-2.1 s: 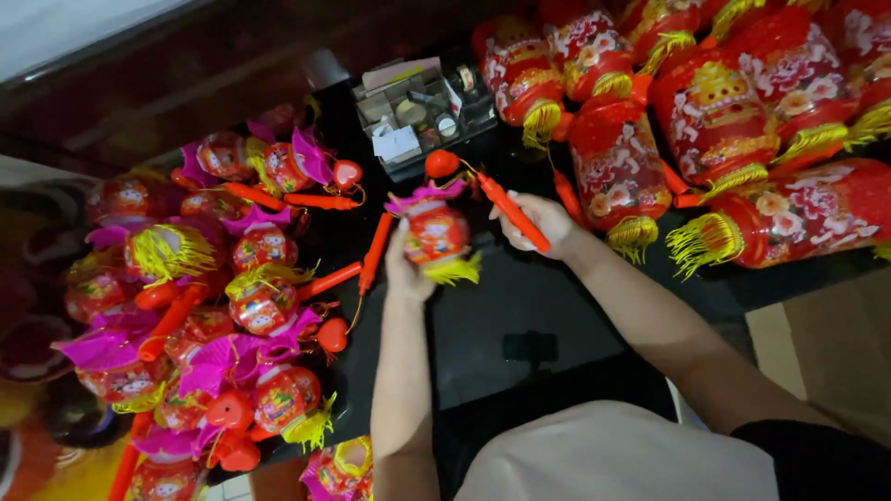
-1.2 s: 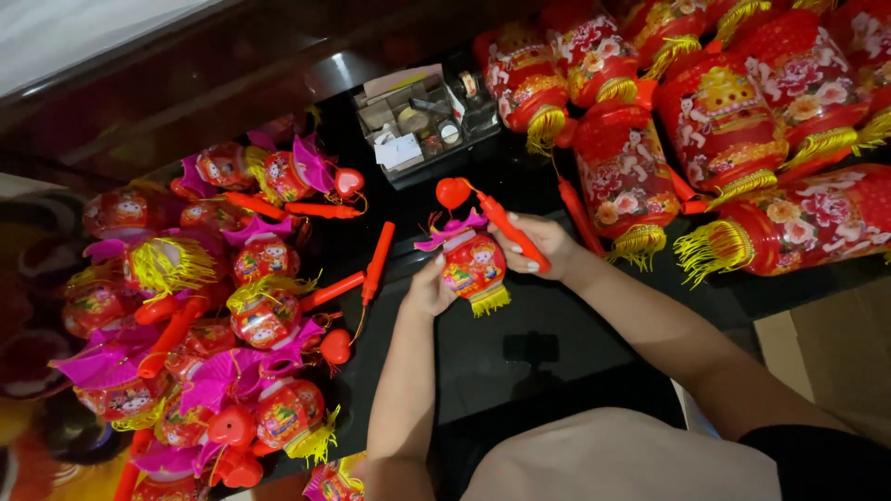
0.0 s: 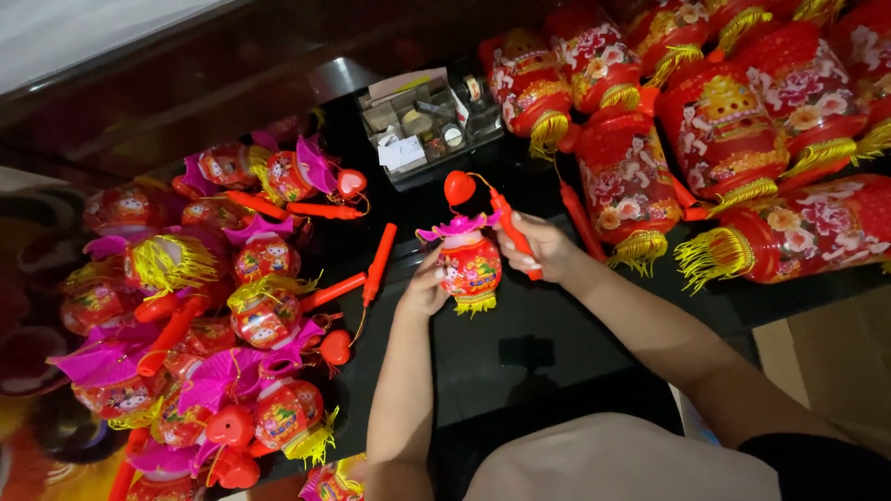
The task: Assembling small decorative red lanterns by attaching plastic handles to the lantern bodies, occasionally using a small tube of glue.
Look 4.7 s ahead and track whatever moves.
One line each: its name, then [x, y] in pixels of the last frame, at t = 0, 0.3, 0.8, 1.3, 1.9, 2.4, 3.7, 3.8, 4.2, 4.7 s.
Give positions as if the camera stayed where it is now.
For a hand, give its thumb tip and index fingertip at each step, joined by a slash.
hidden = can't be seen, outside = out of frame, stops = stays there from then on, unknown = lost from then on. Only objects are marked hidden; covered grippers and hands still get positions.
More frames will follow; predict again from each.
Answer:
small red lantern with pink top: [469, 266] [469, 263] [466, 260] [460, 261] [462, 268] [470, 277] [487, 284] [488, 289] [485, 305] [505, 350]
red plastic lantern handle: [515, 234] [515, 234] [516, 235] [527, 237] [527, 248] [526, 258] [521, 267] [523, 270] [528, 257] [548, 286]
left hand: [448, 275]/[460, 234] [450, 270]/[455, 235] [446, 270]/[453, 226] [429, 260]/[444, 231] [442, 268]/[463, 247] [451, 286]/[476, 263] [466, 268]/[474, 262] [468, 275]/[474, 267] [503, 333]/[474, 265] [492, 339]/[498, 332]
right hand: [512, 215]/[497, 228] [511, 213]/[506, 231] [508, 219]/[494, 224] [520, 218]/[507, 226] [517, 233]/[510, 235] [516, 246]/[510, 246] [504, 242]/[496, 245] [505, 247]/[497, 252] [515, 273]/[507, 257] [574, 329]/[546, 322]

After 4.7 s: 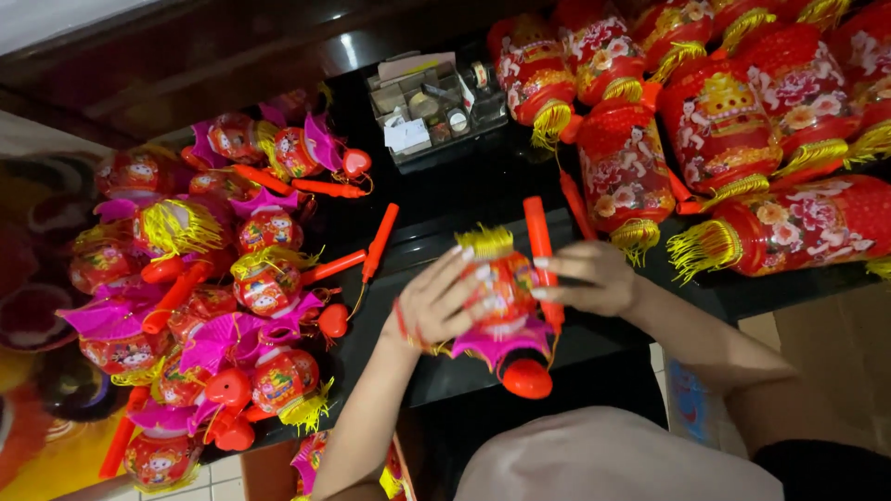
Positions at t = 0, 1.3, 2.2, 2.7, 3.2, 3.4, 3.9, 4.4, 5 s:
small red lantern with pink top: [498, 295] [423, 272] [378, 259] stops
red plastic lantern handle: [543, 262] [510, 242] [513, 247] [500, 239] [500, 233] [501, 231] [499, 229] [490, 226] [493, 238]
left hand: [487, 309]/[493, 302] [416, 276]/[392, 279] [491, 227]/[498, 212] [482, 232]/[479, 219] [473, 225]/[471, 215] [473, 227]/[471, 217] [469, 219]/[468, 214] [473, 224]/[474, 208] [455, 210]/[469, 219]
right hand: [566, 304]/[539, 296] [510, 235]/[496, 247] [507, 239]/[489, 235] [507, 252]/[504, 234] [507, 243]/[512, 232] [509, 243]/[517, 226] [511, 241]/[515, 229] [515, 233]/[527, 255] [505, 250]/[506, 242]

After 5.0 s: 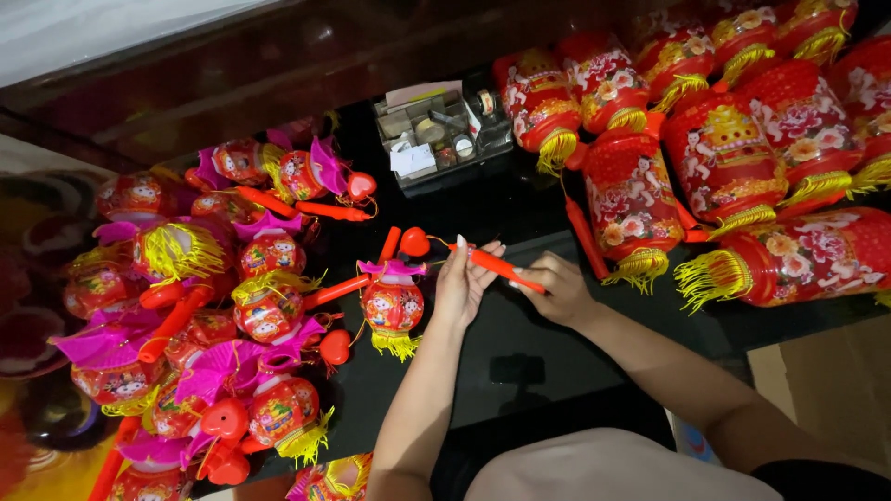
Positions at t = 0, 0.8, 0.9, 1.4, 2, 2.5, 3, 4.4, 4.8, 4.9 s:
red plastic lantern handle: [501, 269] [499, 266] [496, 253] [519, 228] [483, 259] [506, 232] [515, 235] [496, 274] stops
pair of blue and white batteries: hidden [481, 265] [484, 272] [485, 266] [489, 273] [494, 250] [498, 224] [500, 234] stops
left hand: [462, 239]/[476, 248] [470, 243]/[490, 240] [474, 243]/[497, 245] [468, 242]/[486, 236] [463, 248]/[478, 240] [480, 250]/[485, 250] [487, 258]/[490, 242] [466, 253]/[467, 246] stops
right hand: [514, 281]/[515, 273] [491, 269]/[497, 263] [490, 246]/[495, 247] [500, 236]/[506, 220] [483, 278]/[481, 243] [508, 244]/[512, 211] [507, 232]/[511, 221] [511, 280]/[516, 289] [512, 273]/[510, 283] [511, 276]/[508, 284]

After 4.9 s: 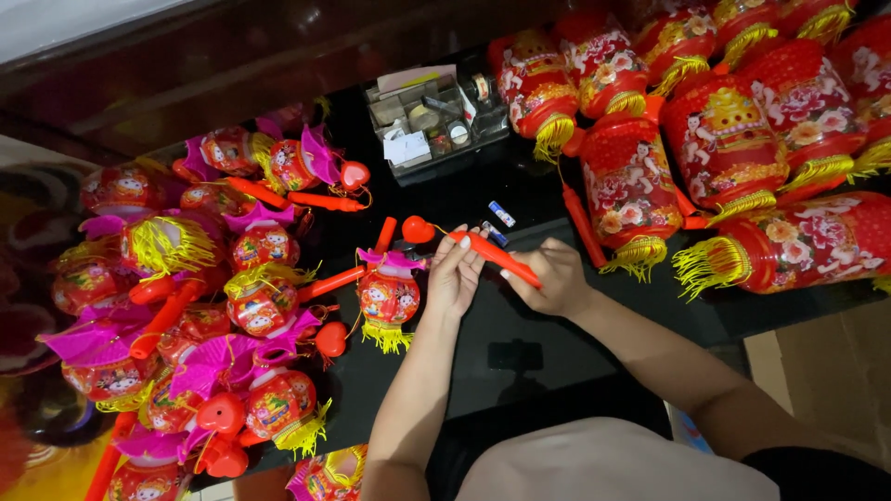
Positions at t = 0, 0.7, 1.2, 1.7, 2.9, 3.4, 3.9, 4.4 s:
left hand: [468, 239]/[465, 228] [474, 242]/[469, 224] [480, 244]/[472, 224] [483, 245]/[476, 226] [484, 247]/[474, 228] [486, 248]/[477, 230] [488, 248]/[477, 233] [501, 255]/[492, 234]
right hand: [509, 263]/[506, 272] [505, 265]/[512, 255] [502, 273]/[508, 251] [503, 258]/[495, 260] [497, 271]/[502, 242] stops

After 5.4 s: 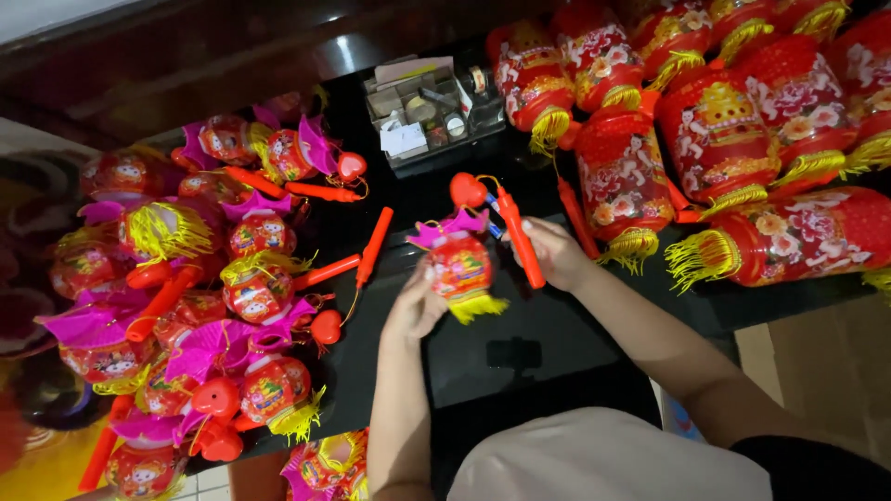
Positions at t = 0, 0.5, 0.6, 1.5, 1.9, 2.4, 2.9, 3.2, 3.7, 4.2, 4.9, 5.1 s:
small red lantern with pink top: [459, 266] [477, 282] [469, 272] [466, 312] [453, 325] [334, 466] outside outside outside stops
red plastic lantern handle: [521, 239] [520, 264] [520, 259] [521, 290] [499, 297] [390, 403] [361, 469] [348, 468] outside hidden hidden hidden
small red lantern with pink top: [292, 153] [292, 153] [292, 153] [292, 153] hidden hidden hidden hidden hidden [293, 149] [336, 194] [418, 278]
red plastic lantern handle: [322, 192] [322, 192] [322, 192] [322, 192] [322, 192] [322, 192] [322, 192] [322, 192] [322, 192] [322, 192] [407, 212] [502, 267]
left hand: [433, 270]/[442, 251] [462, 296]/[470, 272] [466, 295]/[458, 257] [481, 325]/[447, 280] [446, 313]/[434, 286] [357, 452]/[322, 438] outside outside [401, 303]/[358, 294] [411, 240]/[383, 223] [402, 244]/[381, 226] [387, 247]/[378, 234]
right hand: [522, 227]/[511, 231] [517, 248]/[507, 258] [514, 250]/[511, 255] [509, 294]/[508, 269] [497, 276]/[492, 273] [381, 392]/[374, 375] [372, 482]/[350, 461] [379, 489]/[335, 451] [367, 217]/[359, 205] [340, 164]/[346, 131] [398, 153]/[401, 157] [452, 209]/[460, 218]

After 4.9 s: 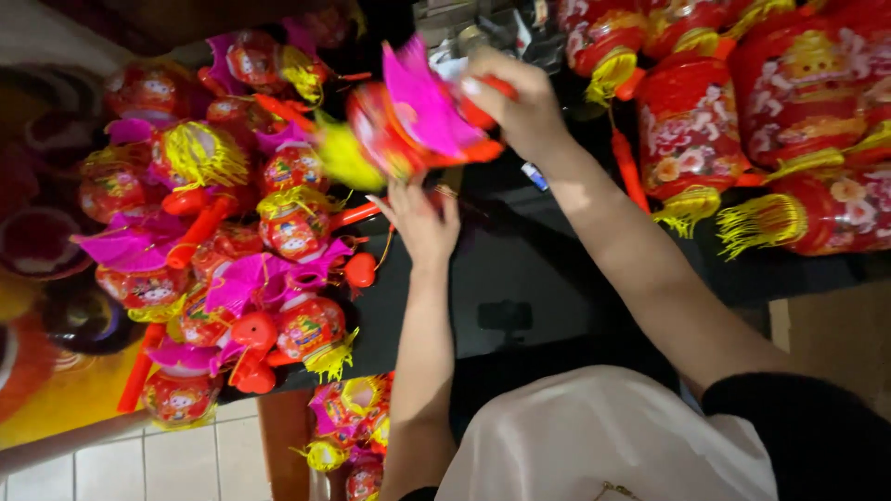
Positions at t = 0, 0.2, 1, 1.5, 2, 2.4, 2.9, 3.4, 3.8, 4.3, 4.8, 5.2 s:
small red lantern with pink top: [400, 125] [508, 224] [538, 201] [541, 213] [549, 213] [558, 228] [521, 221] [486, 218] [492, 212] [493, 220] [506, 223] [502, 219]
red plastic lantern handle: [466, 153] [573, 218] [605, 246] [601, 250] [600, 250] [607, 254] [597, 245] [610, 218] [594, 209] [590, 199] [584, 188] [577, 201]
left hand: [445, 192]/[424, 171] [433, 193]/[424, 178] [519, 249]/[535, 212] [525, 285]/[543, 236] [547, 280]/[533, 280] [514, 255]/[534, 194] [498, 248]/[519, 209] [479, 250]/[500, 206] [449, 277]/[470, 231] [475, 249]/[497, 201] stops
right hand: [468, 84]/[470, 89] [528, 150]/[535, 161] [548, 155]/[548, 136] [554, 158]/[542, 140] [569, 144]/[554, 132] [573, 159]/[548, 138] [555, 169]/[525, 152] [566, 188]/[545, 175] [579, 180]/[552, 167] [582, 166]/[553, 162] [584, 159]/[561, 160] [567, 175]/[551, 175]

